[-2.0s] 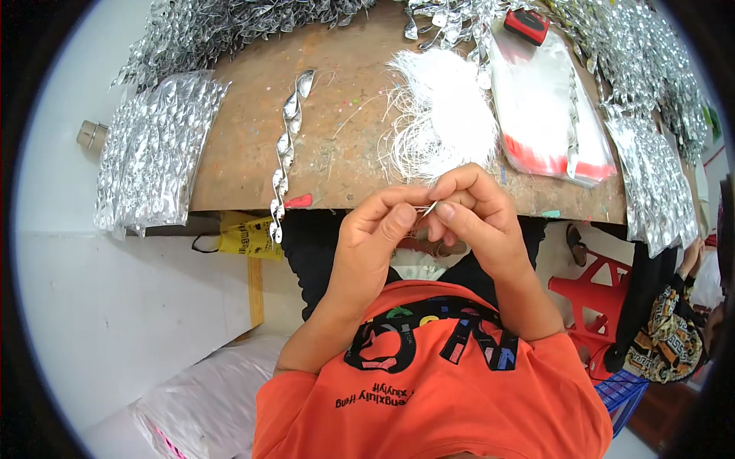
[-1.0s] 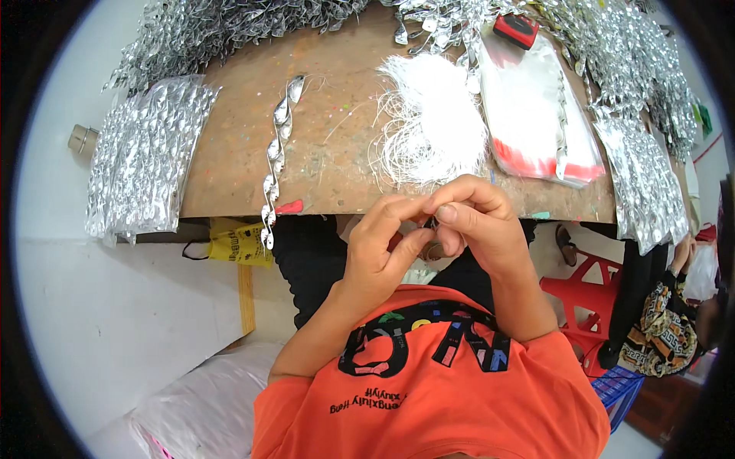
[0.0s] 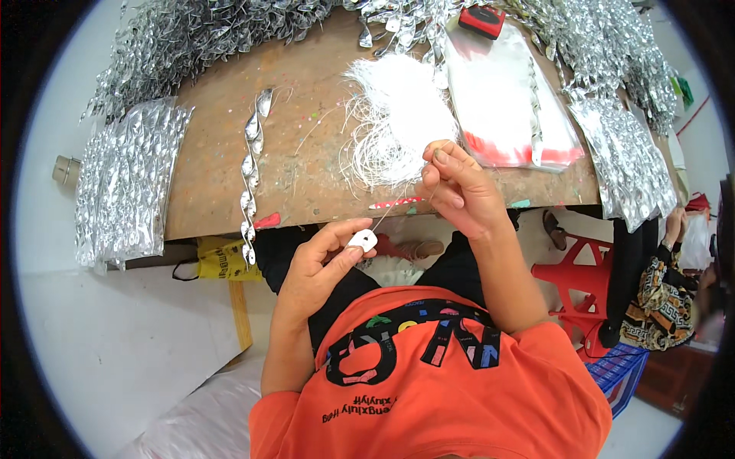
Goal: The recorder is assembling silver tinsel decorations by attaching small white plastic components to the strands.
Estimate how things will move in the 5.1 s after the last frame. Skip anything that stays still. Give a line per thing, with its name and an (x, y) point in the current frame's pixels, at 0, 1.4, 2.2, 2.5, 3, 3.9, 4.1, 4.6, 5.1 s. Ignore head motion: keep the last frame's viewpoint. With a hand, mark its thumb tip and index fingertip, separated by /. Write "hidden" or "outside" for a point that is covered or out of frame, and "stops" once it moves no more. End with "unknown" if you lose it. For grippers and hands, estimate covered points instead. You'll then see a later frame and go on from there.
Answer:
twisted silver strip: (362, 242) (296, 312) (304, 307) (303, 307) (307, 301) hidden hidden (298, 323) (306, 315)
thin white string: (390, 209) (407, 202) (401, 211) (398, 207) (395, 210) (406, 219) (403, 216) (403, 213) (410, 215)
left hand: (359, 249)/(364, 222) (385, 217)/(388, 216) (390, 216)/(395, 208) (386, 213)/(393, 204) (389, 218)/(391, 213) (385, 216)/(389, 215) (385, 213)/(387, 211) (386, 215)/(388, 210) (396, 223)/(398, 215)
right hand: (443, 153)/(430, 154) (448, 175)/(442, 155) (413, 207)/(412, 203) (412, 212)/(411, 206) (412, 209)/(409, 196) (415, 202)/(409, 191) (414, 211)/(408, 203) (420, 215)/(413, 212) (426, 212)/(422, 216)

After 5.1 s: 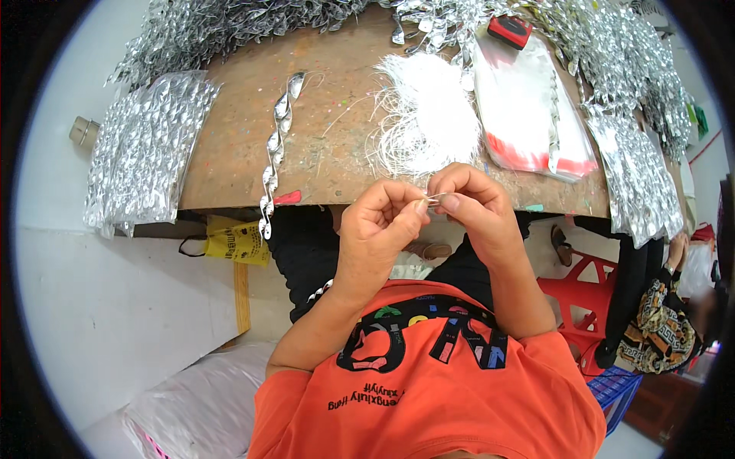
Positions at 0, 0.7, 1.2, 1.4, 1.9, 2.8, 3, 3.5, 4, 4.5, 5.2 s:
thin white string: (433, 201) (425, 192) (430, 206) (438, 207) (424, 198) (429, 194) (424, 196) (436, 196) (433, 201) (441, 215) (432, 200)
left hand: (419, 207)/(420, 200) (407, 201)/(406, 199) (412, 207)/(412, 206) (411, 206)/(409, 204) (413, 200)/(410, 200) (412, 199)/(417, 192) (413, 201)/(420, 194) (423, 209)/(424, 200) (426, 209)/(431, 210) (428, 216)/(432, 215) (421, 204)/(426, 202)
right hand: (449, 198)/(444, 203) (455, 192)/(457, 186) (448, 211)/(447, 202) (462, 196)/(464, 193) (438, 205)/(434, 193) (437, 198)/(435, 195) (439, 197)/(437, 194) (444, 197)/(441, 197) (447, 207)/(450, 211) (453, 214)/(451, 206) (444, 203)/(443, 196)

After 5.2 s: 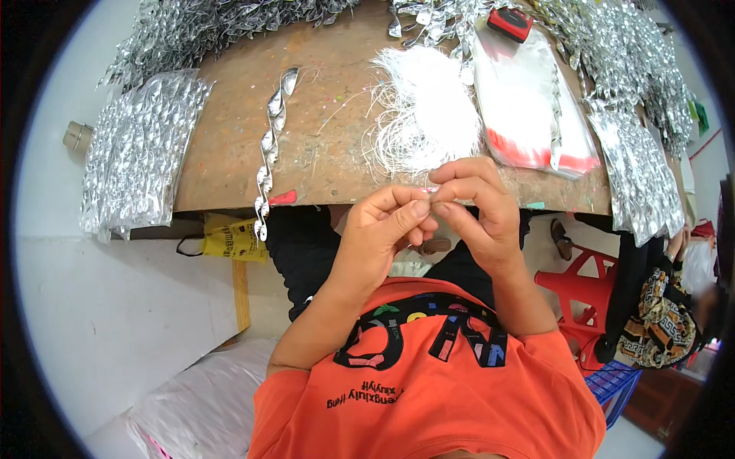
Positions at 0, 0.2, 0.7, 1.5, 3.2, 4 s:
twisted silver strip: (310, 298) (310, 298) (310, 297) (309, 300) (269, 131) hidden
thin white string: (432, 200) (429, 201) (435, 206) (445, 211) hidden hidden
left hand: (420, 205)/(425, 202) (417, 207)/(422, 204) (419, 202)/(420, 202) (429, 220)/(442, 209) (290, 128)/(275, 117) (314, 14)/outside
right hand: (444, 204)/(443, 196) (441, 211)/(439, 201) (440, 210)/(441, 199) (482, 171)/(470, 171) (514, 150)/(506, 142) (478, 167)/(476, 159)

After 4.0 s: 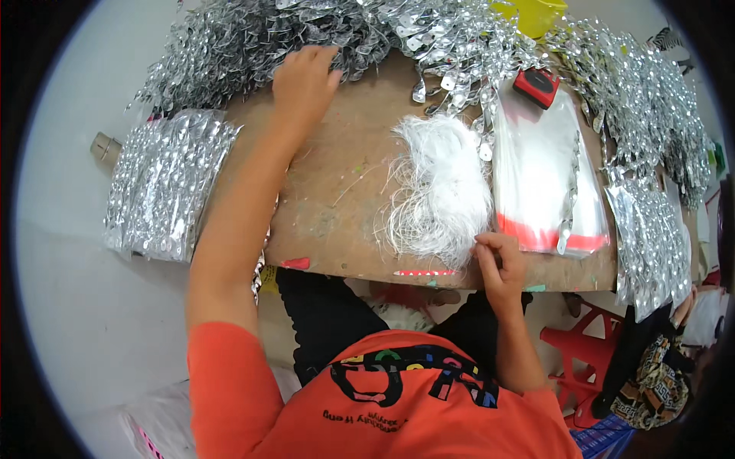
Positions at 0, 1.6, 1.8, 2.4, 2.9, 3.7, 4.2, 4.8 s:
twisted silver strip: hidden (305, 311) (303, 311) (333, 308) (392, 277) (384, 278) (384, 279) (390, 282)
thin white string: (355, 180) (355, 180) (363, 194) (384, 233) (410, 279) (404, 281) (401, 282) (401, 286)
left hand: (335, 75)/(332, 49) (290, 266)/(302, 258) (287, 267)/(303, 261) (334, 275)/(349, 266) (385, 295)/(392, 271) (377, 297)/(383, 273) (377, 298)/(383, 272) (380, 303)/(385, 276)
right hand: (482, 248)/(481, 241) (372, 202)/(368, 199) (354, 188)/(350, 185) (395, 250)/(391, 251) (420, 289)/(420, 286) unknown

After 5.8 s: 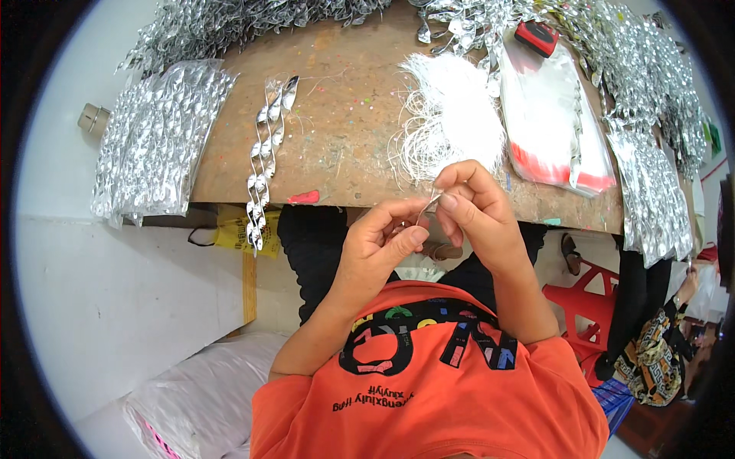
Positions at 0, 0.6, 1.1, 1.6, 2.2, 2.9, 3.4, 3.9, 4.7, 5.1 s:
twisted silver strip: (425, 209) (408, 233) (447, 209) (405, 224) (367, 257) (320, 279) (319, 280) (322, 279) stops
thin white string: (438, 193) (431, 204) (456, 197) (444, 196) (420, 215) (437, 215) (434, 206) (437, 217) stops
left hand: (421, 231)/(421, 204) (404, 200)/(412, 197) (451, 214)/(451, 179) (397, 239)/(414, 206) (377, 260)/(386, 232) (421, 231)/(424, 226) (413, 224)/(416, 222) (423, 229)/(426, 222) (418, 217)/(425, 212) (422, 221)/(425, 219)
right hand: (450, 194)/(444, 189) (448, 198)/(442, 195) (469, 191)/(461, 191) (478, 166)/(470, 170) (465, 172)/(457, 175) (449, 203)/(441, 198) (472, 208)/(469, 190) (441, 219)/(439, 211) (439, 218)/(435, 215) (450, 208)/(444, 203)

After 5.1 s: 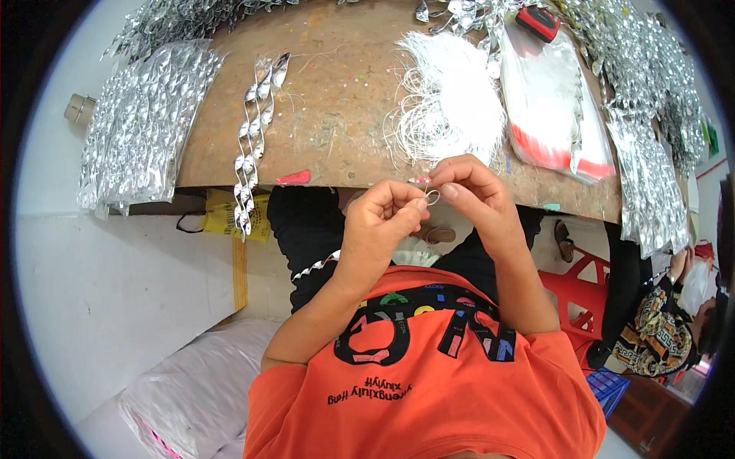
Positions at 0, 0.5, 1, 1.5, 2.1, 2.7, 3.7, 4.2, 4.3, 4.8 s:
left hand: (420, 203)/(423, 200) (420, 201)/(422, 199) (421, 203)/(426, 202) (418, 198)/(423, 198) (419, 201)/(423, 198) (424, 205)/(426, 202) (424, 213)/(427, 207) (424, 216)/(426, 213) (427, 216)/(429, 213) (446, 245)/(459, 232)
right hand: (450, 189)/(443, 184) (438, 202)/(439, 193) (443, 195)/(441, 185) (440, 201)/(440, 192) (447, 196)/(440, 191) (443, 204)/(442, 196) (465, 195)/(464, 190) (442, 216)/(434, 199) (445, 208)/(442, 200) (444, 191)/(449, 186)

